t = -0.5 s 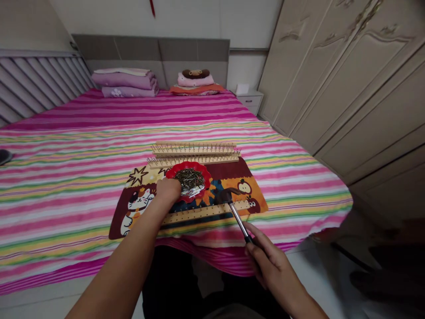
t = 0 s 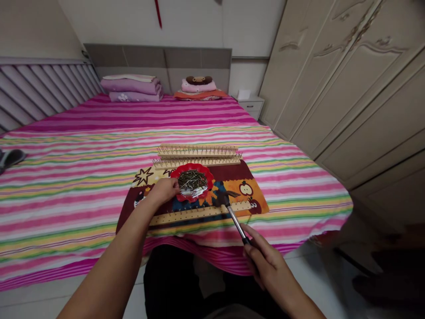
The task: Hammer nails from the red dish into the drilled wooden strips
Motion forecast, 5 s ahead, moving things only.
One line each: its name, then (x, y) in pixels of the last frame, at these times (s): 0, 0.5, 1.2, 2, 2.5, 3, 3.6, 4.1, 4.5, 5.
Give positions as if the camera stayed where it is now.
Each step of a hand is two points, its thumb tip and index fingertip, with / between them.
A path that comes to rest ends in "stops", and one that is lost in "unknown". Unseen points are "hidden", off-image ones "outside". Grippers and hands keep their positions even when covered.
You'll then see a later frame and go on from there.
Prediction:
claw hammer with black grip: (241, 232) (236, 236) (234, 237) (232, 239) (230, 241) (225, 242) (181, 230) (205, 245) (226, 249) (236, 245)
drilled wooden strip: (202, 213) (202, 213) (202, 213) (202, 213) (202, 213) (202, 213) (202, 213) (198, 213) (197, 213) (216, 207)
left hand: (176, 190)/(176, 193) (151, 218)/(146, 217) (152, 219)/(152, 222) (160, 216)/(160, 218) (162, 215)/(163, 218) (167, 214)/(164, 215) (164, 215)/(161, 221) (157, 221)/(156, 214) (157, 223)/(156, 217) (166, 211)/(170, 206)
right hand: (245, 241)/(239, 225) (239, 247)/(235, 229) (236, 248)/(233, 230) unknown

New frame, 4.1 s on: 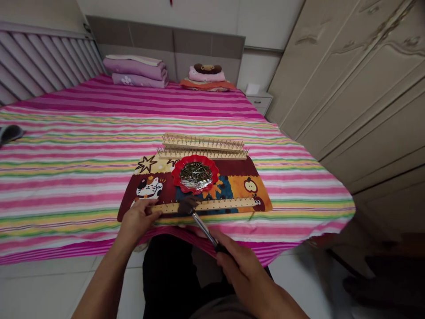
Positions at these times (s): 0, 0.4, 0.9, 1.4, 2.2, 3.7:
claw hammer with black grip: (212, 238) (232, 243) (242, 240) (257, 234) (249, 240) (222, 227)
drilled wooden strip: (204, 206) (202, 205) (222, 200) stops
left hand: (162, 210)/(160, 202) (161, 211)/(160, 206) (171, 201)/(174, 196) (185, 178)/(186, 180) (177, 189)/(176, 186) (186, 200)/(186, 201)
right hand: (220, 252)/(210, 228) (238, 255)/(228, 233) (248, 252)/(237, 231) (263, 243)/(251, 226) (253, 249)/(244, 230) (228, 237)/(219, 218)

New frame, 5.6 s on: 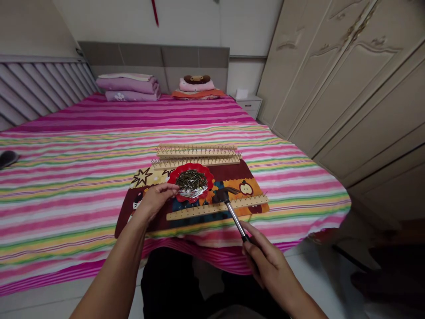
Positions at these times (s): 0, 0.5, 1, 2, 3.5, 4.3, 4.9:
claw hammer with black grip: (241, 231) (236, 233) (231, 235) (195, 229) hidden (230, 236) (190, 232)
small metal nail: (179, 189) (173, 206) (175, 210) (176, 212) hidden hidden hidden
small metal nail: hidden hidden hidden hidden (165, 203) (169, 212) (169, 216)
left hand: (179, 191)/(178, 187) (177, 208)/(172, 203) (177, 207)/(174, 207) (176, 212)/(175, 213) (167, 202)/(164, 201) (169, 211)/(168, 213) (169, 215)/(170, 217)

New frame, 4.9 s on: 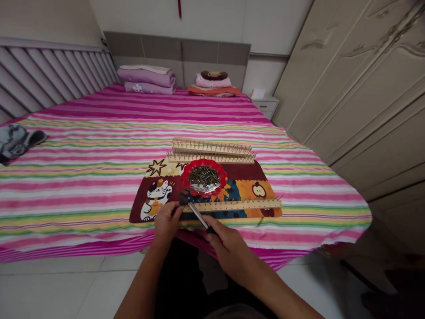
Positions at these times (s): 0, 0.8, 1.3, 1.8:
claw hammer with black grip: (205, 225) (243, 255) (245, 273) (237, 282)
drilled wooden strip: (230, 206) (229, 205) (210, 206) (205, 208)
left hand: (182, 206)/(182, 208) (186, 212)/(182, 200) (168, 209)/(162, 205) (150, 240)/(150, 240)
right hand: (210, 234)/(197, 214) (250, 270)/(239, 244) (260, 302)/(242, 266) (248, 309)/(228, 279)

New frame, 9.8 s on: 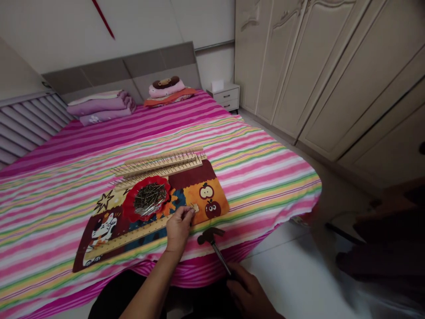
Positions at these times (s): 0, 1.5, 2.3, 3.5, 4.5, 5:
claw hammer with black grip: (226, 266) (239, 228) (239, 233) (236, 239) (232, 241) (210, 233)
left hand: (193, 209)/(193, 211) (144, 211)/(148, 209) (140, 209)/(140, 208) (184, 213)/(183, 211) (188, 212)/(189, 212) (190, 213)/(191, 215)
right hand: (229, 280)/(221, 266) (241, 238)/(239, 219) (239, 242)/(236, 224) (236, 247)/(233, 229) (230, 252)/(229, 231) (217, 243)/(203, 221)

